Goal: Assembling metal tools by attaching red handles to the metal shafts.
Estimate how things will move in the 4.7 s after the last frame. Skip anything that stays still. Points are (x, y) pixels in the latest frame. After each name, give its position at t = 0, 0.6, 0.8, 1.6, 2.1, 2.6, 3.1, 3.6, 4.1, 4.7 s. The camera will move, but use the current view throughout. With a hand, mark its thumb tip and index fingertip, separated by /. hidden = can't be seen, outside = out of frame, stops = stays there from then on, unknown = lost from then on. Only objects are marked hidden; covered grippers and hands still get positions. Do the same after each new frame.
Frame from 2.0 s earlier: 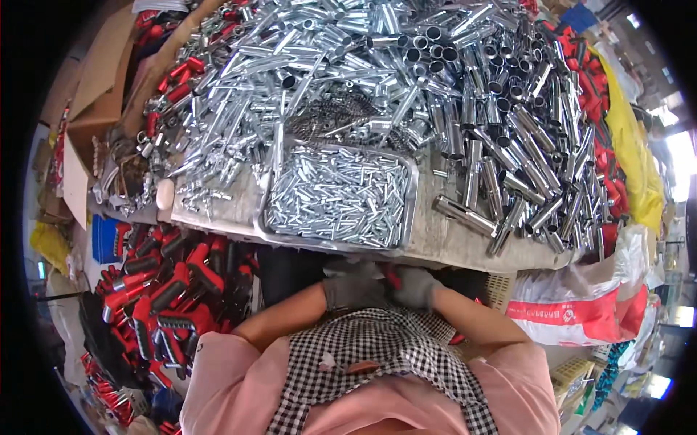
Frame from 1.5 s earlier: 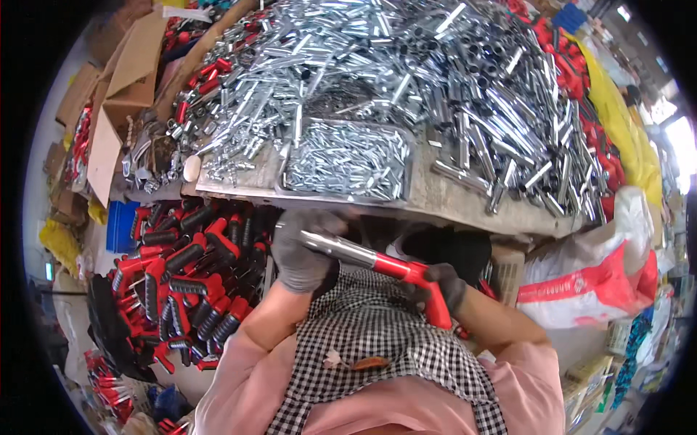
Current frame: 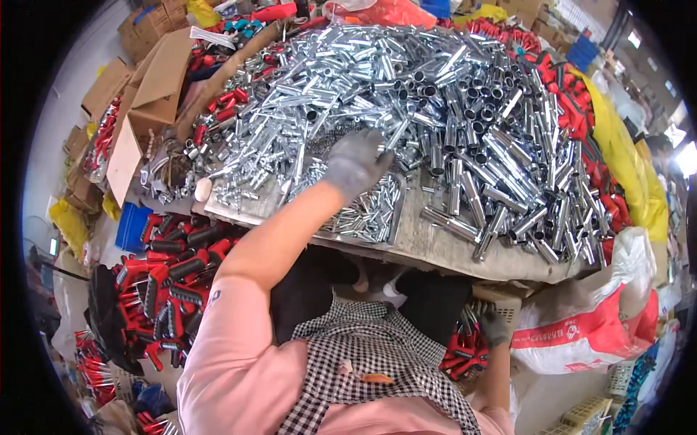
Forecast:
slim steel rod: hidden (404, 110) (392, 198) (397, 248) (436, 234) (421, 235) (396, 257) (385, 299) (438, 269) (443, 275)
silver inner metal sleeve: hidden hidden hidden hidden hidden (339, 75) (339, 205) (373, 286) (424, 243) (419, 255)
left hand: (390, 156)/(382, 136) (419, 122)/(398, 102) (401, 217)/(378, 181) (395, 264)/(410, 224) (366, 90)/(365, 87) (323, 72)/(333, 75) (332, 218)/(343, 182) (376, 305)/(382, 286) (385, 198)/(381, 168) (350, 219)/(356, 201)
right hand: (481, 312)/(483, 308) (416, 240)/(439, 207) (387, 247)/(400, 215) (392, 279)/(384, 257) (435, 246)/(425, 229) (418, 253)/(415, 239) (398, 281)/(394, 262) (365, 319)/(387, 257) (438, 282)/(435, 259) (437, 281)/(440, 260)

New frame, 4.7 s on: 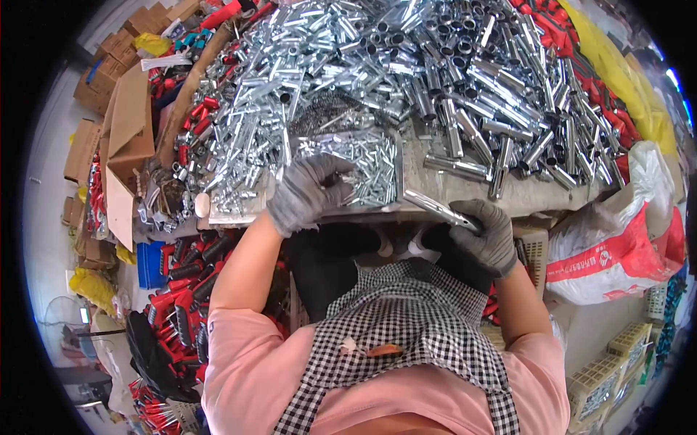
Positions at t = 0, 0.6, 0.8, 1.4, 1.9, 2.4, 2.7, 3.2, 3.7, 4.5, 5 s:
silver inner metal sleeve: (431, 207) (430, 244) (457, 224) (482, 215) hidden hidden hidden hidden hidden hidden hidden
large chrome barrel tube: (474, 136) (474, 136) (474, 136) (446, 157) (384, 281) (408, 213) (410, 217) (396, 257) (404, 270) (373, 257) (375, 219)
left hand: (350, 189)/(351, 168) (410, 255)/(423, 235) (442, 220)/(457, 182) (424, 157)/(442, 135) (365, 291)/(371, 272) (365, 168)/(366, 148) (351, 153)/(352, 128) (376, 230)/(378, 230) (390, 276)/(385, 271) (363, 272)/(356, 243) (193, 136)/(184, 132)
right hand: (456, 230)/(454, 207) (428, 262)/(428, 221) (465, 244)/(467, 221) (485, 243)/(494, 226) (401, 306)/(398, 254) (411, 237)/(411, 219) (414, 240)/(416, 219) (391, 278)/(394, 245) (402, 282)/(404, 252) (397, 277)/(390, 237) (397, 245)/(390, 222)

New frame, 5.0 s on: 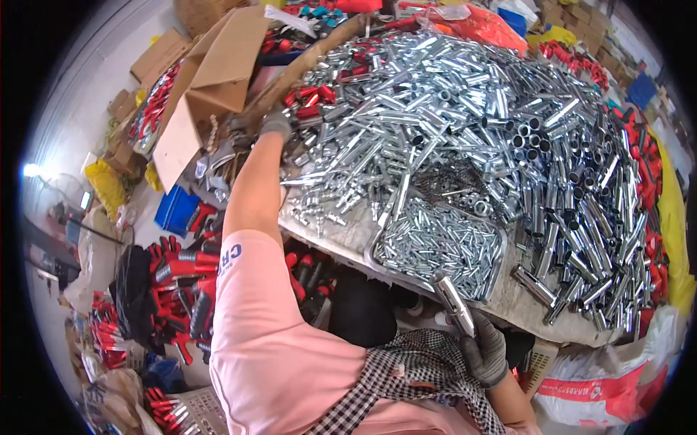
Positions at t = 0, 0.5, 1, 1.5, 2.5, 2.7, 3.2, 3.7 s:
large chrome barrel tube: (455, 306) (452, 291) (452, 331) (452, 342) (418, 350) hidden hidden hidden
red metal sleeve: hidden (405, 197) (444, 277) (450, 303) (440, 303) (445, 311) (474, 328) (428, 262)
left hand: (280, 115)/(272, 105) (380, 185)/(386, 168) (443, 279)/(457, 247) (446, 317)/(463, 276) (444, 331)/(448, 319) (452, 336)/(448, 323) (482, 344)/(485, 320) (438, 281)/(430, 267)
right hand: (466, 337)/(466, 312) (461, 331)/(451, 306) (463, 359)/(448, 335) (460, 355)/(440, 334) (555, 220)/(554, 214) (563, 223)/(558, 219) (488, 347)/(514, 303) (647, 182)/(652, 173)

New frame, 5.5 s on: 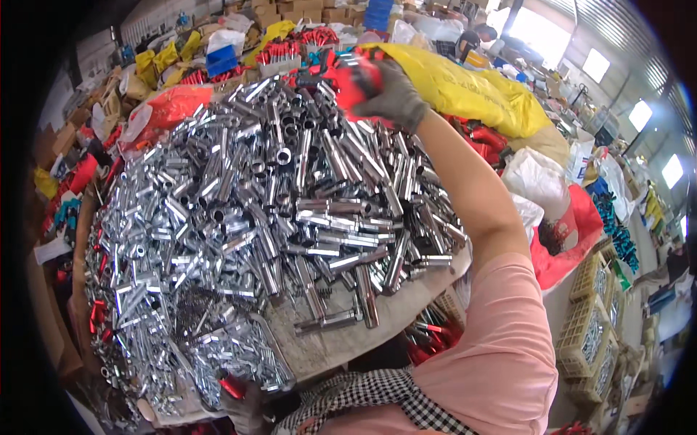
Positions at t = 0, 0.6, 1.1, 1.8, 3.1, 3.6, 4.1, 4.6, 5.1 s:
large chrome barrel tube: hidden hidden (290, 403) hidden outside outside outside (200, 419) outside
red metal sleeve: (232, 387) (274, 406) (281, 420) outside (278, 411) (317, 430) outside (245, 433) hidden
red and black pistol-grip handle: (357, 85) (269, 207) (316, 367) (353, 421) (319, 391) (348, 401) (331, 429) outside outside
pair of red and black handles: (354, 80) (247, 219) (265, 217) stops
left hand: (235, 382)/(229, 382) (294, 413)/(273, 397) (294, 430)/(274, 421) outside (282, 426)/(271, 418) outside/(309, 431) outside (196, 428)/(172, 421) outside
right hand: (354, 114)/(363, 71) (286, 229)/(258, 168) (313, 379)/(292, 352) outside outside/(312, 426) (318, 412)/(283, 401) (339, 430)/outside outside (191, 393)/(177, 383)

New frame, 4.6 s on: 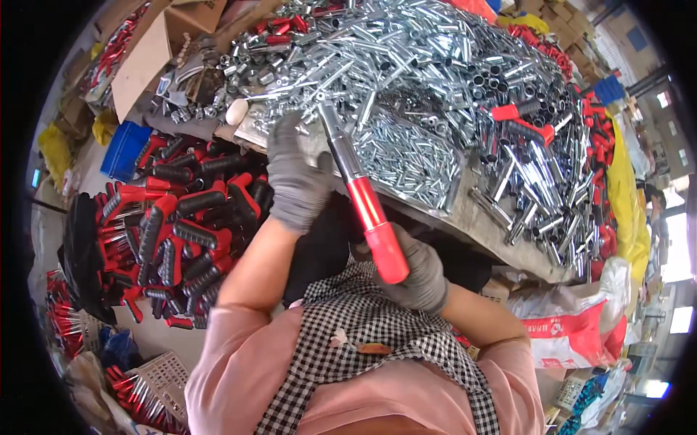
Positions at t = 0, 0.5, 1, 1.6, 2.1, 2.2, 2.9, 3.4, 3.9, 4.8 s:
large chrome barrel tube: (342, 150) (340, 205) (327, 209) (376, 214) (373, 223) (372, 232) (372, 259) (374, 261) (386, 263) hidden
red and black pistol-grip handle: (389, 256) (302, 264) (301, 258) (325, 251) (326, 261) (325, 268) hidden hidden hidden hidden
stepped steel nozzle: hidden hidden (341, 149) (395, 207) (397, 214) (391, 226) (424, 250) (424, 252) (428, 260) hidden
knurled steel cap: hidden hidden hidden hidden (441, 153) (413, 208) (403, 252) (402, 255) (409, 262) (412, 237)
left hand: (328, 150)/(322, 119) (339, 221)/(349, 212) (330, 213)/(342, 209) (377, 220)/(394, 219) (382, 235)/(392, 224) (384, 248)/(392, 233) (393, 276)/(401, 250) (392, 281)/(407, 248) (399, 281)/(405, 258) (390, 254)/(394, 237)
right hand: (380, 273)/(381, 224) (325, 137)/(319, 120) (344, 143)/(342, 145) (414, 194)/(408, 169) (447, 157)/(445, 142) (425, 212)/(419, 192) (420, 245)/(418, 199) (422, 262)/(419, 212) (418, 276)/(417, 249) (381, 246)/(381, 217)

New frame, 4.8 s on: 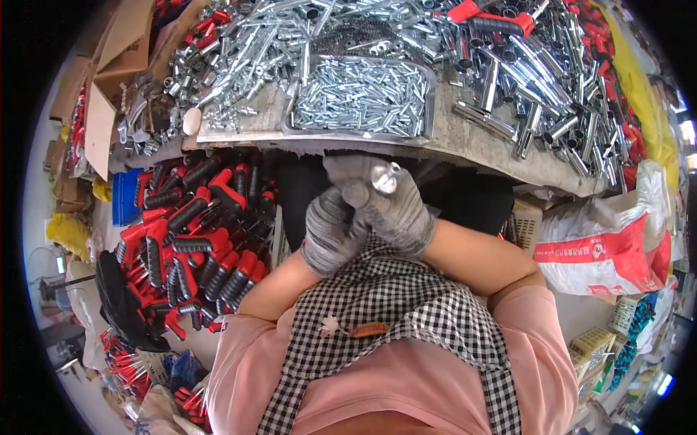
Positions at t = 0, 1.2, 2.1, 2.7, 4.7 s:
red and black pistol-grip handle: hidden (441, 220) hidden hidden (493, 240)
left hand: (364, 204)/(363, 184) (429, 189)/(438, 191) (415, 211)/(419, 207) (416, 207)/(423, 198) (408, 245)/(401, 231)
right hand: (342, 200)/(343, 167) (434, 213)/(430, 209) (391, 193)/(393, 180) (373, 187)/(375, 174) (452, 186)/(438, 137)

